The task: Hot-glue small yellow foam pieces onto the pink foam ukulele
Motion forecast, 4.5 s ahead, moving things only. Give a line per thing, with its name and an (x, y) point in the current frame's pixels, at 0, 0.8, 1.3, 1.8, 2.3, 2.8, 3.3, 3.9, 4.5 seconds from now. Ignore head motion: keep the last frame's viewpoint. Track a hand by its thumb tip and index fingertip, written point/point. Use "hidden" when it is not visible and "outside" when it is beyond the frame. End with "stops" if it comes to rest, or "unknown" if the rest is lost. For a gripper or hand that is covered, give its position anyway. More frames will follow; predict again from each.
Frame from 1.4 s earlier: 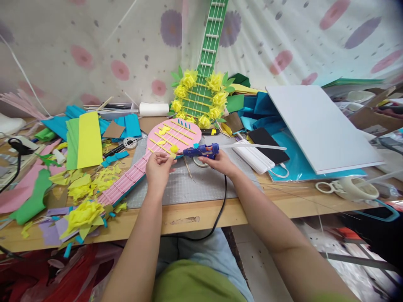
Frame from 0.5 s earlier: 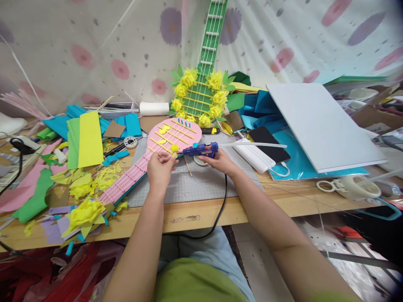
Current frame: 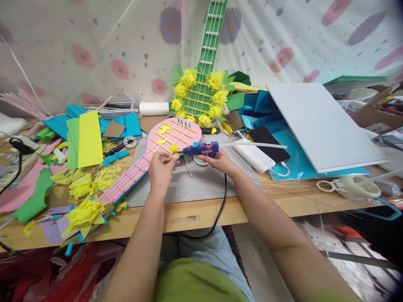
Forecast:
blue hot glue gun: (205, 149) (227, 131) stops
small yellow foam petal: (176, 156) (165, 152) (166, 153) (166, 151) (166, 152) (169, 152) (171, 151) stops
left hand: (178, 156)/(169, 156) (165, 154)/(162, 150) (167, 161)/(164, 152) (169, 158)/(164, 151) (166, 157)/(163, 152) (167, 155)/(165, 154) (166, 153)/(167, 154) (168, 153)/(167, 153) (169, 152)/(168, 153)
right hand: (197, 157)/(199, 156) (220, 132)/(222, 143) stops

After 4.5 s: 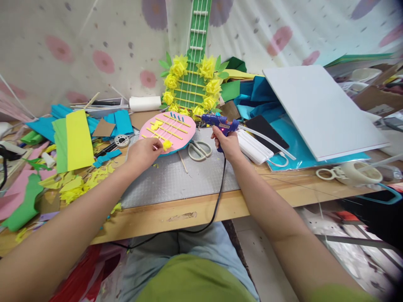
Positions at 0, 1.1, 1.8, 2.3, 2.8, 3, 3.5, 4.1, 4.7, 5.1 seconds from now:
left hand: (162, 150)/(161, 150) (169, 148)/(162, 147) (171, 148)/(160, 139) (173, 148)/(159, 136) (148, 139)/(140, 130) (159, 152)/(154, 141) (159, 160)/(167, 156) (165, 161)/(174, 155) (154, 157)/(160, 146) (158, 157)/(160, 143)

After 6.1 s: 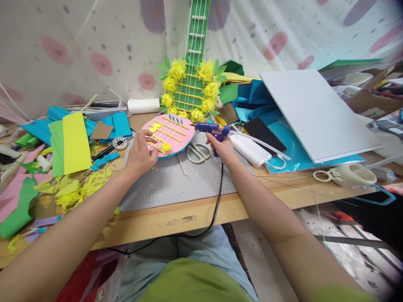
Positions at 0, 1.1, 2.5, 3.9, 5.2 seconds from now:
blue hot glue gun: (213, 129) (212, 130) (213, 130) (206, 136) (207, 136)
small yellow foam petal: (150, 138) (150, 138) (152, 137) (171, 134) (175, 135)
left hand: (151, 153)/(152, 137) (151, 140)/(148, 142) (149, 139)/(149, 137) (169, 137)/(168, 139) (175, 139)/(173, 142)
right hand: (206, 133)/(208, 144) (206, 134)/(208, 144) (206, 134)/(208, 144) (198, 143)/(202, 148) (198, 141)/(202, 146)

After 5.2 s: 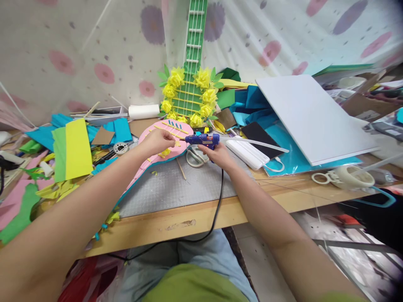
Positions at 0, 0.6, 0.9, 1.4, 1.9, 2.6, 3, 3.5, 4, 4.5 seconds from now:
blue hot glue gun: (205, 140) (212, 136) stops
small yellow foam petal: (174, 140) (170, 134) (170, 137) (176, 146) (178, 142) (180, 139) (180, 143) (170, 149) (168, 151) (167, 152)
left hand: (174, 144)/(172, 147) (171, 138)/(169, 139) (171, 142)/(172, 126) (173, 150)/(181, 124) (180, 146)/(173, 120) (175, 142)/(175, 132) (170, 151)/(171, 151) (165, 151)/(166, 150) stops
right hand: (197, 146)/(201, 150) (207, 140)/(212, 141) (210, 147)/(219, 144) (183, 149)/(185, 139) (179, 145)/(184, 138) (181, 141)/(182, 142) (181, 144)/(181, 144) (173, 147)/(173, 148) (171, 149)/(171, 151) (170, 150)/(170, 151)

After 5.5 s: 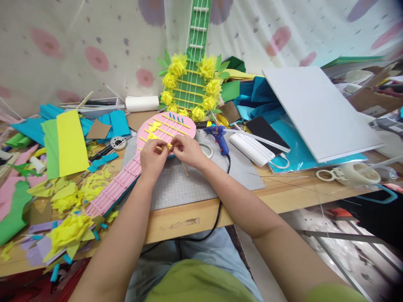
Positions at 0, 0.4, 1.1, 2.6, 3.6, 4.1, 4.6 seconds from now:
left hand: (165, 147)/(166, 146) (165, 147)/(166, 146) (149, 145)/(148, 137) (139, 143)/(134, 130) (149, 140)/(148, 139) stops
right hand: (176, 148)/(171, 146) (175, 148)/(167, 140) (176, 148)/(170, 135) (185, 143)/(186, 138) (211, 140)/(219, 141) (213, 133)/(217, 136) (209, 131)/(212, 135)

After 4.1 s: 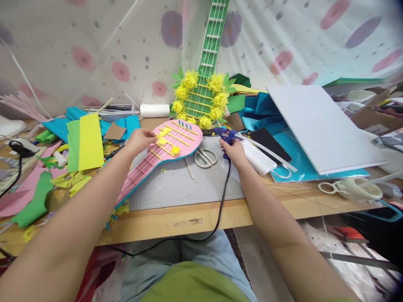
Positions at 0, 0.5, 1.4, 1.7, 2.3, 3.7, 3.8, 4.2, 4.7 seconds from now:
blue hot glue gun: (225, 135) (222, 134) (223, 132) (220, 132) (220, 133) (212, 143) stops
small yellow foam petal: (159, 137) (159, 138) (181, 138) (203, 149) (204, 149) (180, 139) stops
left hand: (158, 140)/(155, 139) (159, 143)/(157, 140) (183, 142)/(181, 144) (202, 151)/(200, 153) (205, 150)/(203, 149) (180, 139)/(179, 142) stops
right hand: (219, 140)/(222, 144) (215, 138)/(217, 142) (212, 139)/(216, 139) (207, 145)/(211, 140) (208, 148)/(211, 141) (204, 148)/(210, 155) stops

